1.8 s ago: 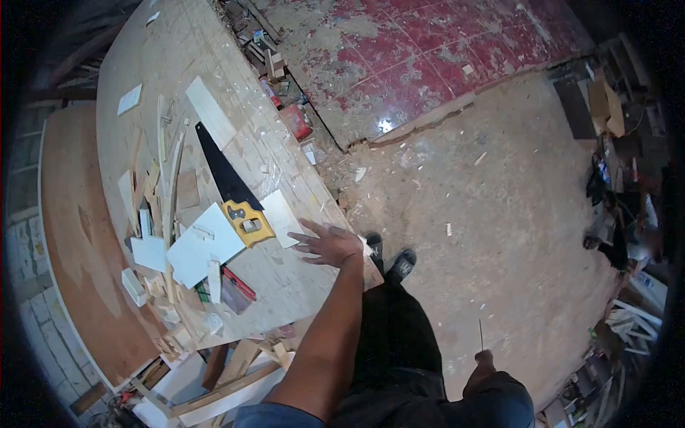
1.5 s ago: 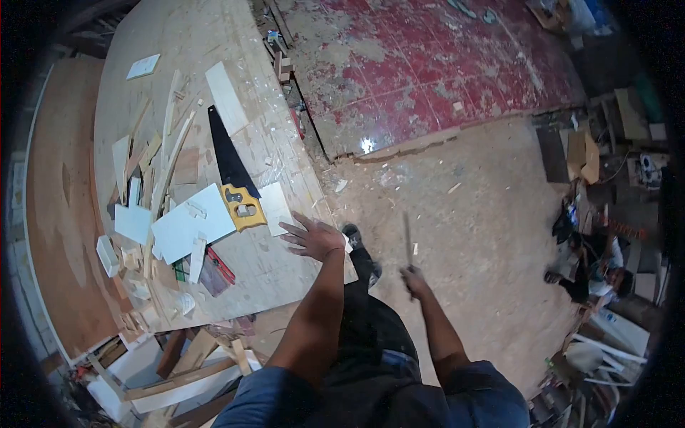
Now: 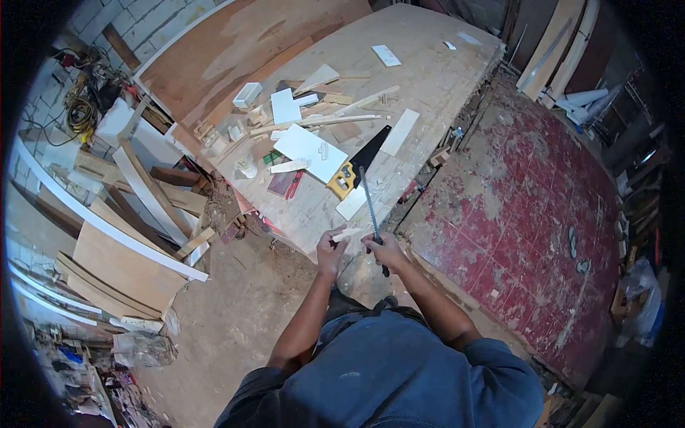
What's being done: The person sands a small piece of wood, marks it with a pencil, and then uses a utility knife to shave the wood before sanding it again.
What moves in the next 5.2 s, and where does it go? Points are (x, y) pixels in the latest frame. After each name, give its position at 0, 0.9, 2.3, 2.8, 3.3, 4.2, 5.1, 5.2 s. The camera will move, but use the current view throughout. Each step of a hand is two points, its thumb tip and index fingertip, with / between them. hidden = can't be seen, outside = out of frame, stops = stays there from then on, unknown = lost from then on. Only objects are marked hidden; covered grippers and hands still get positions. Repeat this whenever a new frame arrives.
small notched wood piece: (346, 234) (308, 211) (302, 201) (300, 203) (298, 203) (334, 230) (353, 241) (349, 240)
metal file with black handle: (371, 214) (353, 201) (321, 203) (320, 208) (318, 206) (301, 204) stops
maroon sanding block: (284, 181) (284, 181) (284, 181) (284, 181) (284, 181) (286, 180) (264, 182) (269, 191)
left hand: (348, 237)/(344, 231) (310, 209)/(311, 203) (298, 207)/(299, 199) (296, 207)/(297, 202) (296, 202)/(300, 201) (284, 184)/(272, 174) (254, 185)/(258, 185) (258, 195)/(265, 193)
right hand: (366, 242)/(364, 242) (371, 226)/(372, 219) (329, 231)/(337, 223) (331, 237)/(337, 230) (326, 234)/(334, 227) (332, 230)/(330, 233) (346, 243)/(350, 240) (340, 244)/(347, 236)

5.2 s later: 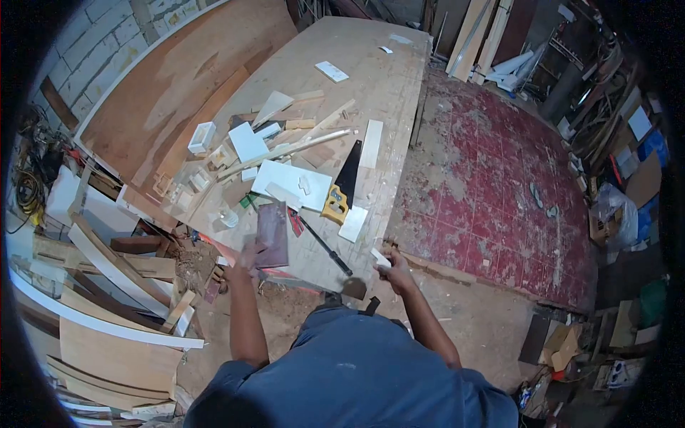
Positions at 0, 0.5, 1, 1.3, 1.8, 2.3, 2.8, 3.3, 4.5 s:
small notched wood piece: (381, 259) (362, 263) (368, 269) (378, 267) (388, 275) (388, 284) (390, 274) (401, 255) (384, 265)
maroon sanding block: (272, 235) (332, 270) (349, 281) (357, 276) (370, 266) (367, 262) (371, 262) (371, 270) (363, 253)
left hand: (263, 242)/(267, 238) (327, 267)/(327, 265) (343, 274)/(345, 272) (350, 268)/(350, 263) (365, 262)/(366, 259) (362, 259)/(361, 252) (367, 259)/(367, 256) (368, 260)/(369, 257) (358, 248)/(360, 244)
right hand: (374, 265)/(377, 256) (369, 270)/(367, 262) (380, 275)/(377, 270) (390, 274)/(384, 270) (402, 284)/(390, 278) (401, 289)/(391, 283) (400, 280)/(395, 273) (401, 268)/(397, 262) (401, 268)/(389, 261)

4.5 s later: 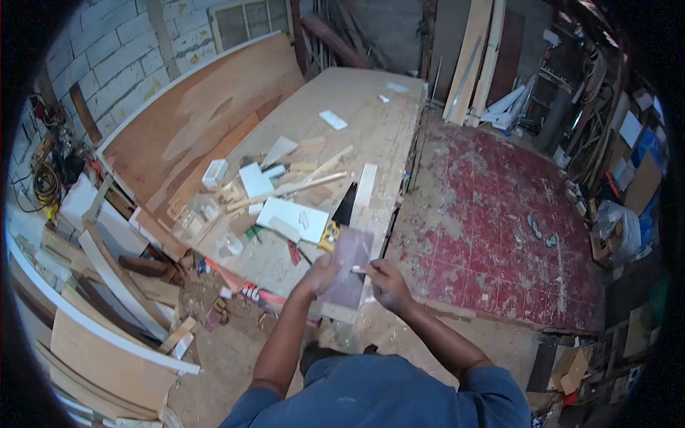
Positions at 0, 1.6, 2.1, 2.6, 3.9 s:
small notched wood piece: (360, 270) (259, 268) (271, 247) (295, 216) (258, 263)
maroon sanding block: (347, 267) (266, 254) (267, 259) (255, 249) (256, 263)
left hand: (341, 261)/(344, 260) (262, 252)/(268, 254) (260, 251)/(267, 251) (248, 247)/(256, 247) (247, 258)/(255, 257)
right hand: (376, 274)/(363, 266) (267, 271)/(262, 263) (270, 253)/(275, 250) (298, 222)/(297, 209) (260, 267)/(263, 264)

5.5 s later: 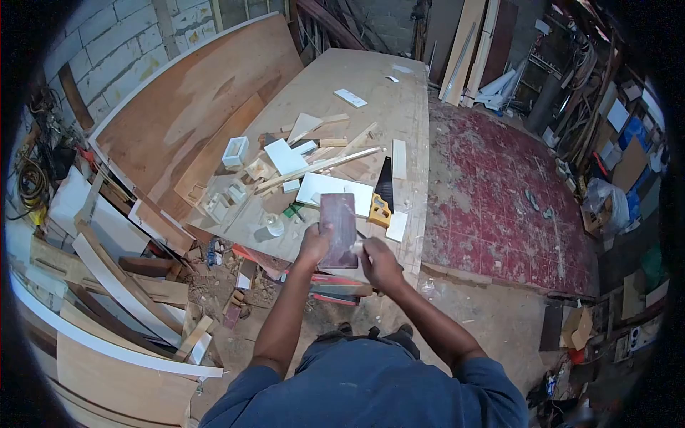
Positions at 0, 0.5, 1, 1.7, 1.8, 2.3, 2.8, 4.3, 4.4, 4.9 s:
small notched wood piece: (359, 246) (366, 238) (362, 236) (371, 225) (370, 226) (355, 237) (343, 250) (365, 231) (365, 233) (356, 243)
maroon sanding block: (338, 230) (344, 247) (339, 248) (323, 244) (325, 241) (331, 242) (326, 238) (344, 238) (343, 238) (337, 237)
left hand: (334, 227)/(337, 233) (336, 239)/(337, 244) (332, 238)/(331, 243) (315, 241)/(314, 244) (317, 239)/(317, 241) (324, 235)/(325, 239) (321, 235)/(321, 239) (338, 237)/(328, 239) (339, 238)/(328, 240) (328, 234)/(328, 230)
right hand: (364, 250)/(365, 249) (368, 245)/(371, 244) (363, 240)/(365, 236) (371, 224)/(373, 211) (369, 225)/(369, 211) (359, 241)/(352, 233) (353, 253)/(341, 249) (355, 240)/(359, 235) (354, 241)/(356, 234) (359, 255)/(356, 243)

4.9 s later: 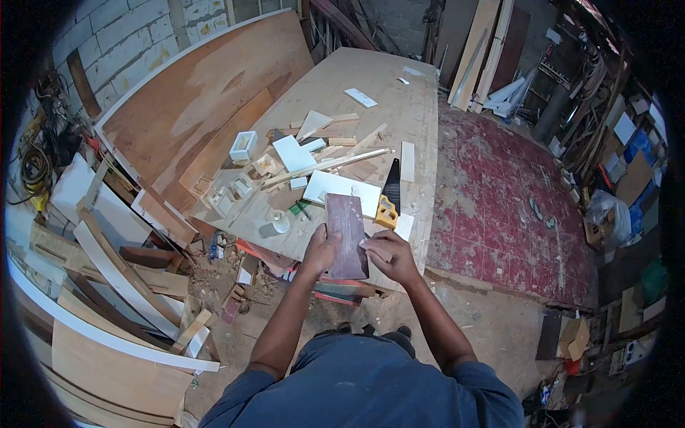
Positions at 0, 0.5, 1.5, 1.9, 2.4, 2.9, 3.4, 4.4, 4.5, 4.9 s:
small notched wood piece: (366, 244) (363, 242) (381, 239) (364, 255) (368, 242) (376, 241) (373, 242) (387, 225) (398, 211) (404, 192)
maroon sanding block: (346, 236) (343, 240) (346, 237) (344, 239) (347, 251) (342, 241) (346, 237) (376, 217) (381, 230) (384, 233)
left hand: (337, 234)/(337, 230) (332, 234)/(340, 229) (336, 231)/(338, 230) (336, 235)/(338, 231) (340, 245)/(343, 243) (335, 237)/(333, 234) (338, 235)/(337, 231) (372, 238)/(363, 230) (376, 244)/(368, 236) (377, 251)/(369, 246)
right hand: (368, 256)/(366, 244) (370, 252)/(364, 243) (378, 241)/(379, 233) (374, 259)/(363, 250) (376, 250)/(364, 239) (377, 240)/(376, 237) (371, 245)/(374, 245) (384, 230)/(388, 235) (393, 218)/(396, 222) (407, 191)/(408, 194)

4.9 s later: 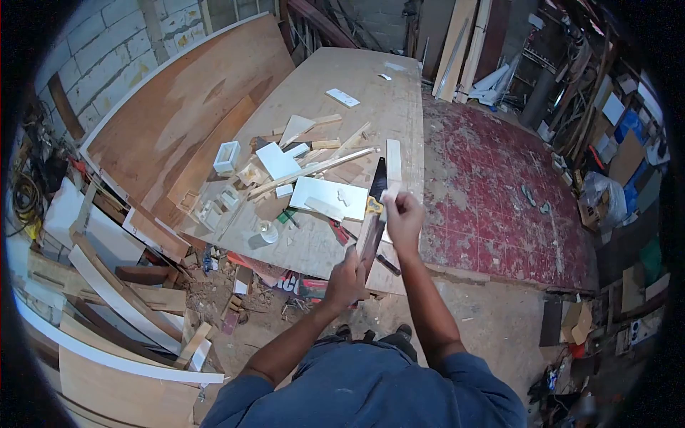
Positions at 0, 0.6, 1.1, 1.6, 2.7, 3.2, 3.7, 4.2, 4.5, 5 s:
small notched wood piece: (386, 198) (393, 206) (394, 208) (373, 230) (386, 233) (396, 234) (387, 243) (398, 216) (389, 225) (405, 185)
maroon sanding block: (369, 241) (354, 214) (338, 226) (345, 239) (359, 242) (351, 235) (361, 228) (369, 237) (362, 232) (370, 240)
left hand: (363, 260)/(354, 256) (349, 240)/(343, 230) (330, 224)/(331, 217) (337, 232)/(343, 226) (344, 262)/(340, 242) (350, 248)/(339, 228) (359, 247)/(351, 220) (366, 254)/(363, 230) (360, 249)/(359, 229) (366, 250)/(365, 234)
right hand: (389, 196)/(391, 200) (394, 206)/(394, 202) (393, 213)/(393, 207) (370, 236)/(375, 235) (385, 232)/(384, 232) (386, 232)/(393, 229) (370, 242)/(376, 237) (379, 219)/(386, 214) (371, 226)/(378, 221) (388, 188)/(389, 185)

